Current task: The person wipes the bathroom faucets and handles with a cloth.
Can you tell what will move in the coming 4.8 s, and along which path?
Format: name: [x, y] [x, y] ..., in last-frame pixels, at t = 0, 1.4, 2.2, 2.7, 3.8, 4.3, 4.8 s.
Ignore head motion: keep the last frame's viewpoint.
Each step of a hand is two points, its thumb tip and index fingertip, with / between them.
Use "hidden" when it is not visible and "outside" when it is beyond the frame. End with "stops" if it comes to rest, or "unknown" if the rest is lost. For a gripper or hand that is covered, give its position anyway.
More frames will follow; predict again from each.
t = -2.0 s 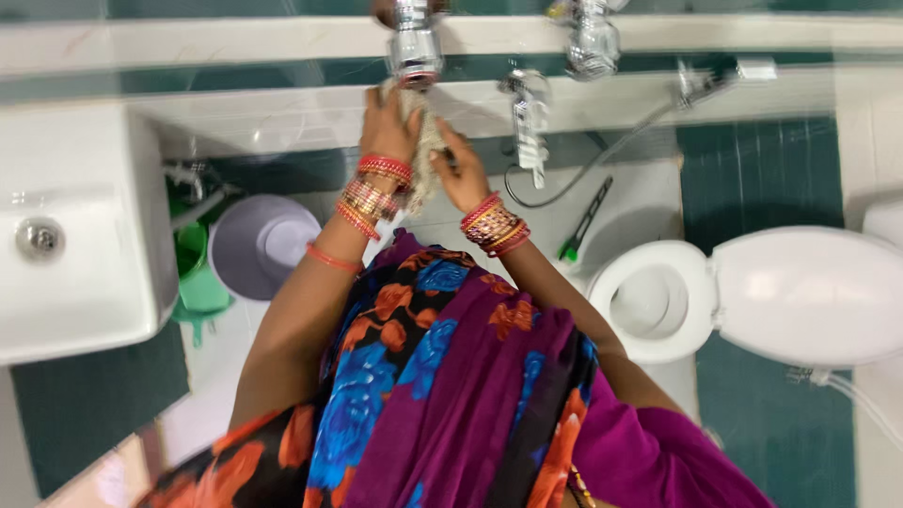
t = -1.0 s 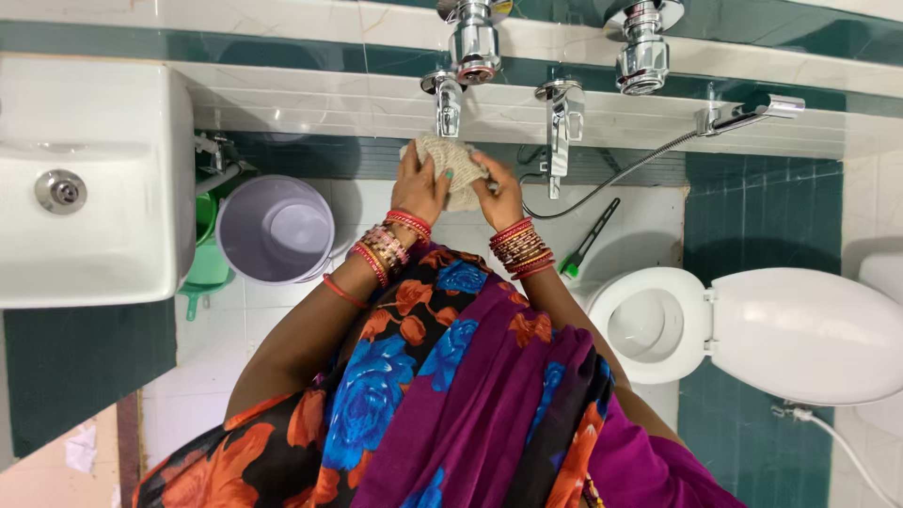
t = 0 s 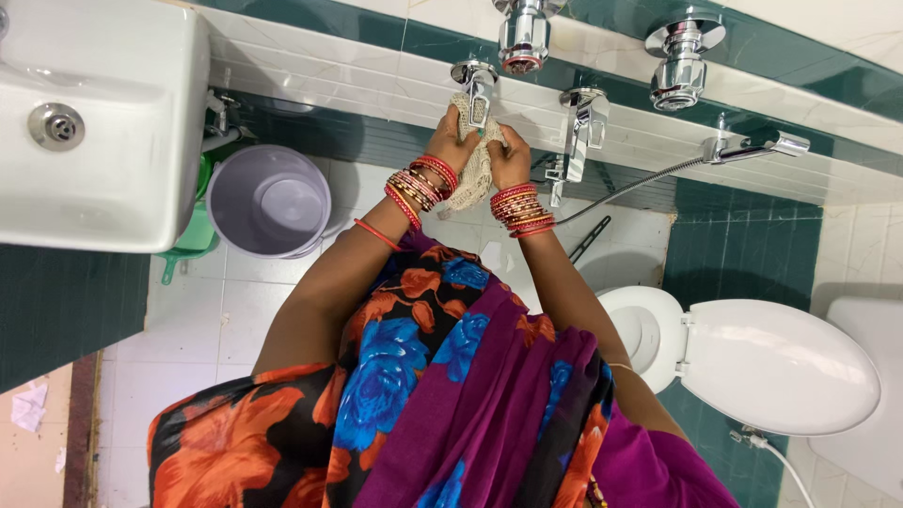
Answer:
beige woven cleaning cloth: [476, 161] [477, 176] [471, 187] [498, 159] [487, 133] [488, 124] [492, 126]
left hand: [479, 132]/[464, 109] [482, 152]/[456, 126] [482, 171]/[464, 146] [490, 130]/[483, 92] [483, 133]/[486, 100] [486, 120]/[490, 89] [488, 112]/[491, 83]
right hand: [491, 142]/[490, 127] [496, 163]/[491, 148] [503, 183]/[500, 161] [536, 130]/[546, 104] [495, 129]/[496, 106] [498, 116]/[498, 89] [501, 110]/[502, 84]

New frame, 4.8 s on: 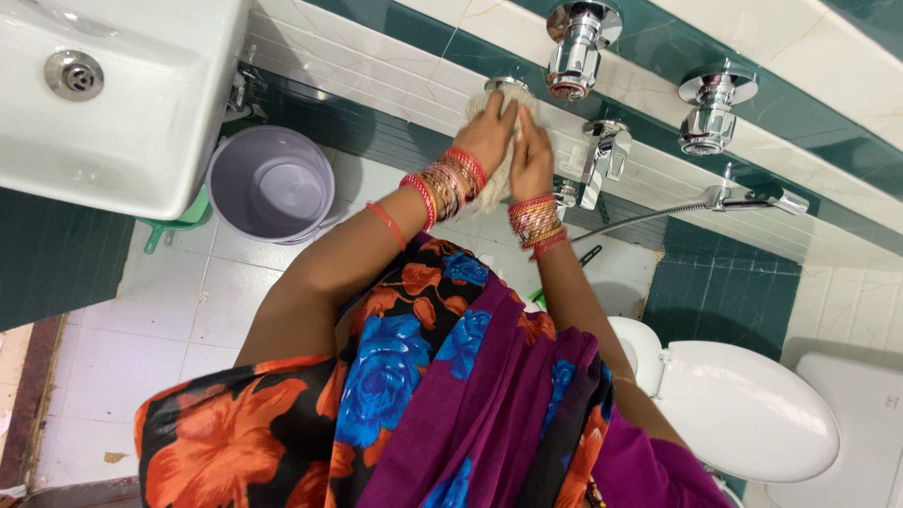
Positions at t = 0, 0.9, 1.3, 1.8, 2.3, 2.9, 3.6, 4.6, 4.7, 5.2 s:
beige woven cleaning cloth: [508, 144] [500, 161] [501, 147] [506, 154] [504, 148] [485, 179] [488, 165] [485, 167] [484, 171] [479, 173]
left hand: [505, 130]/[511, 102] [497, 146]/[503, 119] [501, 130]/[501, 104] [504, 135]/[506, 110] [503, 128]/[506, 106] [481, 151]/[489, 135] [484, 139]/[484, 116] [484, 145]/[477, 111] [479, 156]/[472, 125] [478, 156]/[468, 125]
right hand: [520, 130]/[523, 105] [510, 146]/[510, 117] [512, 134]/[513, 105] [517, 139]/[515, 110] [515, 138]/[515, 107] [498, 161]/[496, 137] [500, 147]/[497, 136] [500, 150]/[508, 135] [496, 162]/[503, 146] [491, 166]/[497, 147]

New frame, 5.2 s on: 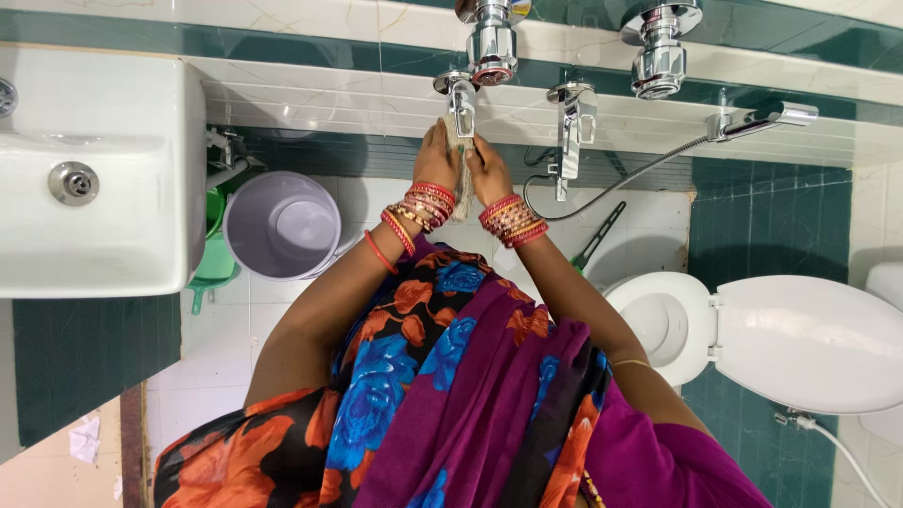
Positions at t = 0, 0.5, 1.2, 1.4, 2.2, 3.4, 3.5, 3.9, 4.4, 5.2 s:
beige woven cleaning cloth: [460, 164] [463, 164] [449, 176] [452, 164] [462, 164] [561, 195] [571, 172] [553, 136] stops
left hand: [454, 148]/[438, 120] [458, 147]/[436, 116] [445, 159]/[456, 155] [447, 140]/[459, 138] [460, 152]/[444, 133] [559, 187]/[551, 153] [563, 153]/[550, 116] [540, 111]/[546, 94] [549, 109]/[554, 92] [551, 119]/[552, 104]
right hand: [470, 154]/[474, 134] [470, 152]/[474, 134] [460, 168]/[462, 142] [460, 142]/[460, 130] [472, 161]/[476, 137] [592, 179]/[593, 157] [606, 155]/[605, 130] [571, 110]/[566, 89] [578, 109]/[572, 87] [574, 123]/[576, 95]

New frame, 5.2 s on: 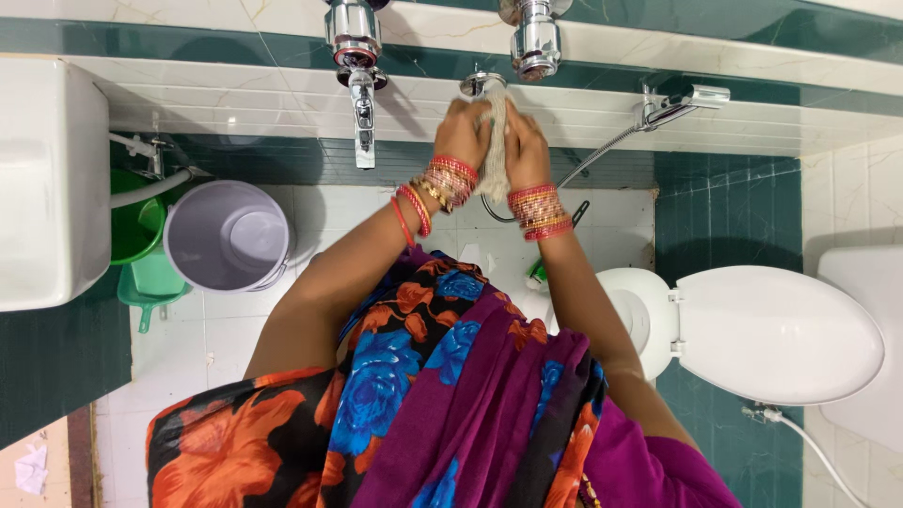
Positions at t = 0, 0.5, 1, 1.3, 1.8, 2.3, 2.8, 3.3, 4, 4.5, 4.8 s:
beige woven cleaning cloth: [495, 143] [496, 156] [493, 152] [493, 131] [495, 132] [493, 134] [495, 130] [496, 129] [493, 151] [484, 182] [476, 161]
left hand: [487, 122]/[486, 107] [487, 130]/[487, 117] [483, 124]/[481, 114] [479, 95]/[477, 86] [485, 97]/[483, 89] [485, 98]/[485, 85] [485, 96]/[486, 82] [487, 91]/[488, 80] [486, 120]/[487, 104] [474, 165]/[474, 145] [461, 126]/[466, 110]
right hand: [507, 126]/[507, 97] [512, 135]/[507, 105] [508, 134]/[501, 106] [507, 103]/[499, 78] [508, 103]/[502, 79] [511, 108]/[507, 81] [509, 104]/[506, 77] [509, 105]/[507, 80] [508, 134]/[508, 107] [498, 173]/[496, 149] [492, 136]/[486, 124]

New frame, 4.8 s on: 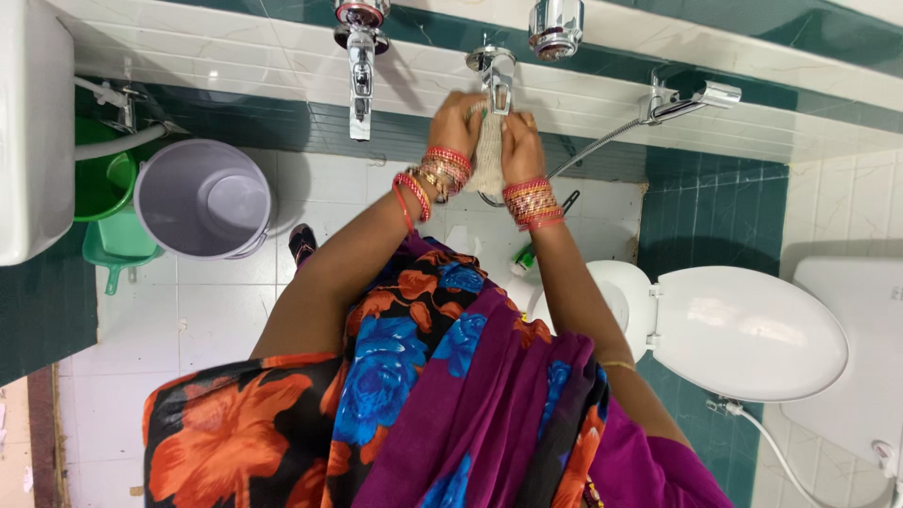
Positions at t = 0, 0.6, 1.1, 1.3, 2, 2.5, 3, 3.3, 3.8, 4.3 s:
left hand: [477, 112]/[484, 96] [481, 100]/[483, 88] [488, 111]/[488, 90] [487, 134]/[489, 114] [472, 123]/[475, 103] [483, 136]/[482, 117] [484, 136]/[482, 119] [486, 100]/[482, 87] [478, 100]/[477, 90] [476, 100]/[463, 71]
right hand: [507, 125]/[502, 112] [510, 123]/[505, 104] [508, 121]/[504, 99] [508, 148]/[504, 129] [507, 133]/[508, 114] [510, 154]/[508, 137] [506, 156]/[504, 137] [511, 118]/[502, 104] [508, 107]/[505, 88] [511, 115]/[516, 83]

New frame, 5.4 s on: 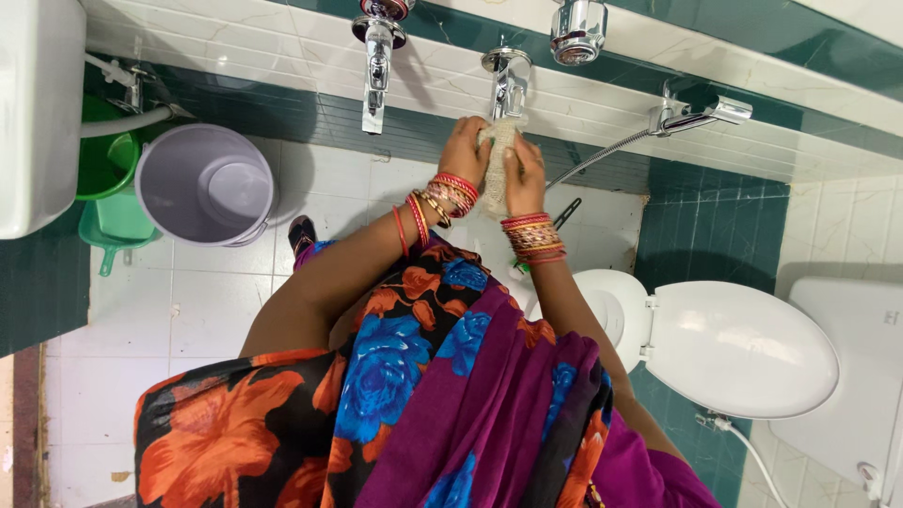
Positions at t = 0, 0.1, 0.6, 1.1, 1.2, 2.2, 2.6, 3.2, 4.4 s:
beige woven cleaning cloth: [497, 167] [493, 162] [492, 203] [525, 118] [521, 123] [520, 126] [513, 105] [511, 136] [464, 168]
left hand: [488, 139]/[485, 126] [489, 129]/[484, 121] [490, 177]/[482, 165] [519, 79]/[519, 64] [514, 88]/[517, 75] [519, 93]/[519, 78] [510, 63]/[509, 48] [511, 104]/[506, 88] [467, 147]/[477, 144]
right hand: [509, 153]/[512, 135] [511, 136]/[516, 117] [509, 179]/[510, 164] [543, 92]/[543, 67] [539, 102]/[537, 77] [540, 107]/[540, 78] [534, 75]/[533, 49] [533, 115]/[532, 90] [494, 146]/[485, 127]

